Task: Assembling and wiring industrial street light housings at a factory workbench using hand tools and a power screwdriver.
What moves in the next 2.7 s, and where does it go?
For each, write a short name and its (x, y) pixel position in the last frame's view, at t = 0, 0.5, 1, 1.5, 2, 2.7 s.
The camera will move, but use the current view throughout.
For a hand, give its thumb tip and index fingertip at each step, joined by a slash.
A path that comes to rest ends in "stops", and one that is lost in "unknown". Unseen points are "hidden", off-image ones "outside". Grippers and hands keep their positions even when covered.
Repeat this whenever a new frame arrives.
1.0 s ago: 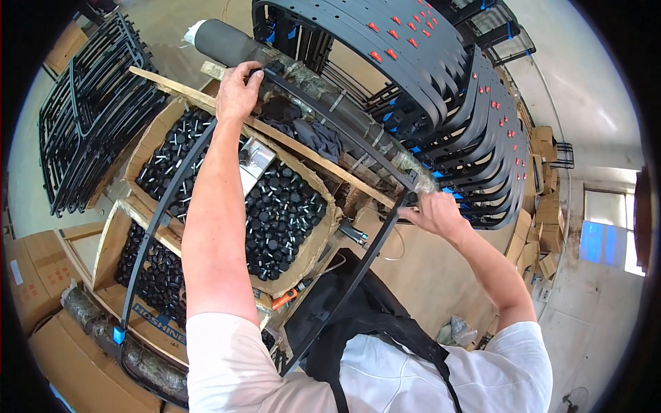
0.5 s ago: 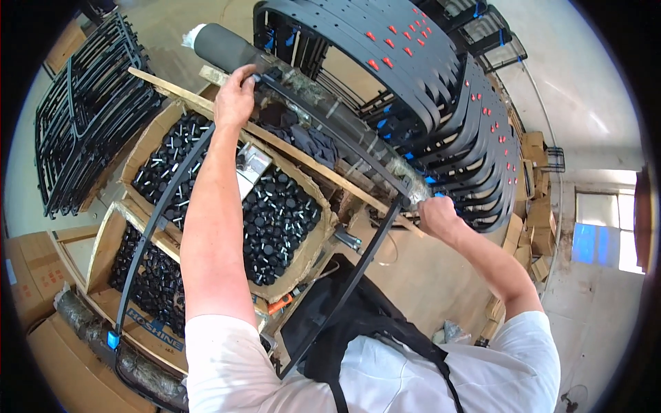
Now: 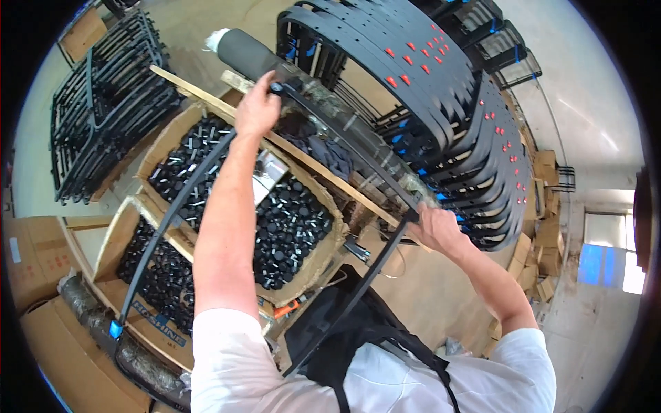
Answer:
black metal tube frame: (266, 233) (259, 237) (253, 242) (250, 269) stops
small black plastic piece: hidden hidden hidden hidden (196, 207) (239, 214)
left hand: (274, 94)/(269, 73) (248, 73)/(224, 62) (215, 168)/(212, 166) (245, 232)/(243, 228) (210, 206)/(199, 192) (248, 223)/(234, 204)
right hand: (412, 227)/(424, 217) (409, 215)/(422, 220) (391, 183)/(397, 183) (297, 76)/(303, 75) (289, 85)/(290, 79) (294, 89)/(292, 82)

